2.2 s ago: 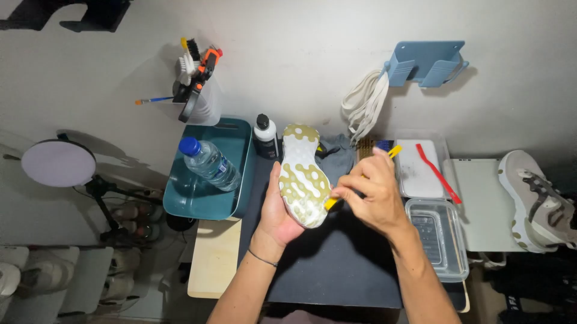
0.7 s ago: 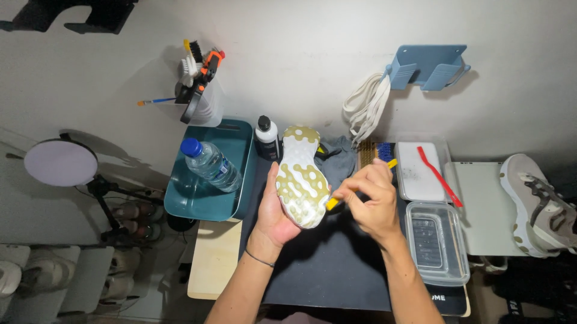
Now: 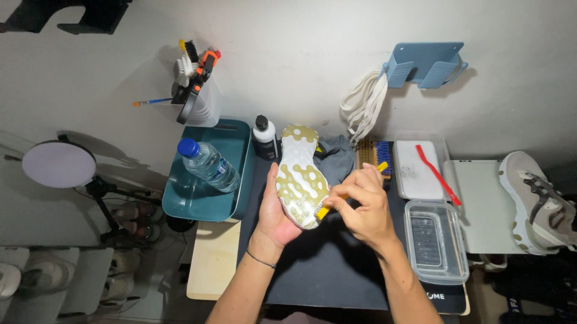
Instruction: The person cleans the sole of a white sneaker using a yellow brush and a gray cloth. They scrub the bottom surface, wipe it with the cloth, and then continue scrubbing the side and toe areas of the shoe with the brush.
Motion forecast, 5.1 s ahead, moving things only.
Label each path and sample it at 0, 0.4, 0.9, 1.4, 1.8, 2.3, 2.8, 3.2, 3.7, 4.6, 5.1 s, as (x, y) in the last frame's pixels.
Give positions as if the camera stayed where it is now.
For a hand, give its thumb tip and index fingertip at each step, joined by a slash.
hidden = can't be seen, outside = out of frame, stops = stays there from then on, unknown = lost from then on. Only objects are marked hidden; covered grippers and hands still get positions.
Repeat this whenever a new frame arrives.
yellow brush: (352, 190) (361, 187) (364, 189) (359, 206) (357, 202) (359, 191) (368, 223) (364, 215) (360, 206) (347, 205) (348, 209)
left hand: (278, 158)/(309, 163) (277, 158)/(309, 163) (276, 156)/(309, 163) (276, 159)/(309, 164) (275, 157)/(309, 162) (279, 165)/(311, 172) (288, 185)/(313, 183) (298, 188)/(300, 178) (303, 186)/(305, 178) (304, 178)/(310, 175) (300, 178)/(306, 174)
right hand: (321, 200)/(330, 200) (334, 189)/(341, 192) (335, 191)/(343, 194) (330, 208)/(335, 210) (331, 202)/(337, 205) (357, 181)/(361, 189) (347, 226)/(345, 223) (340, 219)/(338, 220) (337, 211)/(333, 213) (331, 215)/(321, 216) (331, 218)/(322, 221)

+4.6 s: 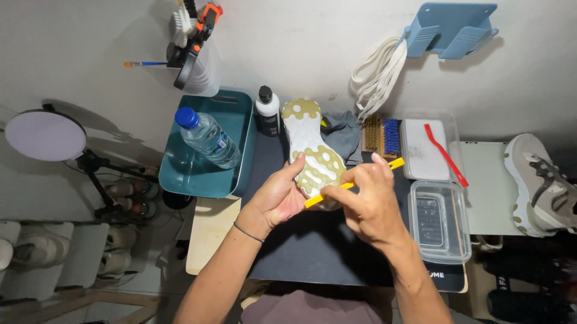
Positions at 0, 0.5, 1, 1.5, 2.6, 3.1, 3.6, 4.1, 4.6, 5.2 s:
yellow brush: (354, 183) (355, 187) (370, 197) (385, 184) (372, 181) (357, 185) (382, 161) (387, 164) (362, 173) (355, 172)
right hand: (337, 193)/(327, 194) (337, 196)/(328, 199) (349, 204)/(342, 207) (358, 187)/(355, 185) (348, 184)/(340, 185) (335, 191)/(325, 190) (356, 170)/(355, 169) (361, 173)/(360, 172) (336, 182)/(334, 182) (333, 183)/(328, 182)

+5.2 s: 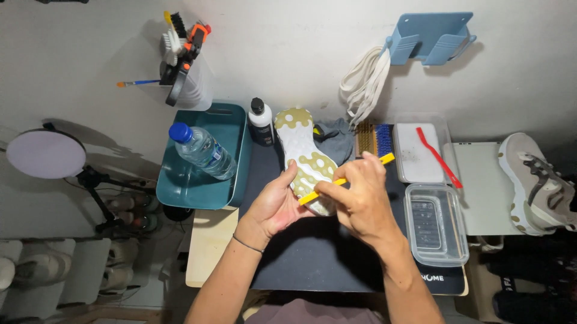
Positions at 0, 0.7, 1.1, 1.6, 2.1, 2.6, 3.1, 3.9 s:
yellow brush: (346, 179) (362, 175) (358, 193) (386, 187) (387, 186) (369, 202) (376, 203) (379, 191)
right hand: (325, 191)/(321, 190) (336, 185)/(333, 183) (340, 204)/(331, 202) (360, 190)/(354, 191) (359, 190)/(357, 189) (342, 209)/(341, 208) (346, 207)/(346, 206) (349, 188)/(350, 191)

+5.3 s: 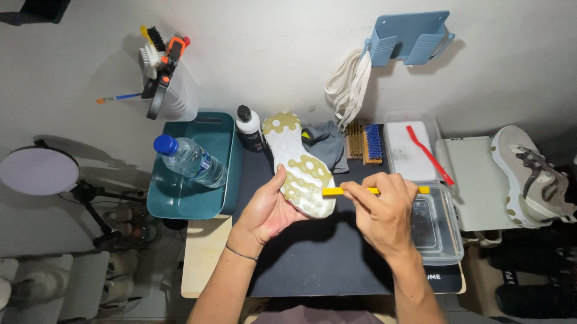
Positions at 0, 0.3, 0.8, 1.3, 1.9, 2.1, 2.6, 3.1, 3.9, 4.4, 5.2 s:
white sneaker with olive-patterned sole: (296, 165) (297, 164) (298, 166) (296, 170) (292, 180) (292, 181) (302, 172) (303, 168) (301, 168) (303, 167) (300, 163)
yellow brush: (375, 191) (374, 187) (415, 176) (409, 166) stops
gray cloth: (326, 146) (326, 146) (326, 146) (326, 146) (324, 154) (339, 169) (345, 204) (342, 202) (341, 210) stops
left hand: (284, 163)/(308, 166) (284, 163)/(307, 166) (288, 168)/(303, 163) (287, 177)/(298, 166) (279, 193)/(291, 178) (277, 193)/(291, 180) (294, 182)/(303, 169) (295, 171)/(317, 171) (287, 172)/(314, 172) (293, 174)/(318, 173) (289, 170)/(312, 167)
right hand: (347, 190)/(345, 191) (345, 185)/(344, 187) (412, 175)/(407, 163) (411, 168)/(409, 170) (322, 168)/(335, 168) (341, 166)/(358, 169) (331, 216)/(344, 204) (334, 196)/(339, 197) (335, 207)/(338, 204) (341, 199)/(344, 201) (357, 196)/(361, 190)

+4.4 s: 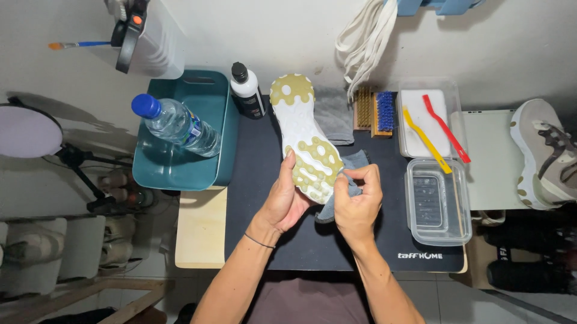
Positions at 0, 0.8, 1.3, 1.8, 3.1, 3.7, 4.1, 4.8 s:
gray cloth: (345, 184) (347, 189) (343, 184) (345, 181) (348, 187) (339, 198) (333, 195) (345, 185)
right hand: (345, 176)/(348, 177) (363, 172)/(368, 166) (352, 172)/(348, 173) (325, 178)/(323, 169) (335, 184)/(335, 187) (330, 192)/(335, 196) (314, 186)/(321, 174) (300, 206)/(301, 203)

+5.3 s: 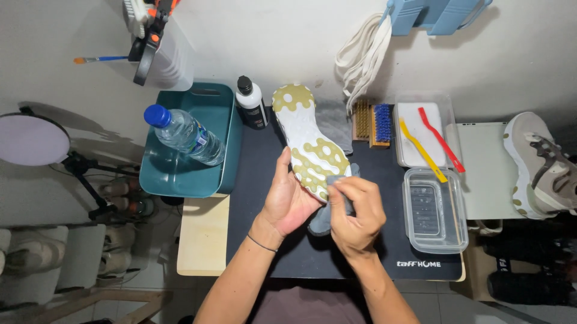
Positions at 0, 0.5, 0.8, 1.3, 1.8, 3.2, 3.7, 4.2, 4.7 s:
gray cloth: (335, 199) (336, 196) (335, 201) (332, 212) (343, 205) (346, 212) (342, 203) (338, 208) (344, 209)
right hand: (329, 186)/(336, 185) (319, 193)/(319, 181) (325, 198)/(322, 192) (325, 193)/(327, 191) (340, 204)/(329, 202) (352, 190)/(355, 181) (336, 198)/(336, 190) (336, 201)/(335, 200) (359, 197)/(364, 195)

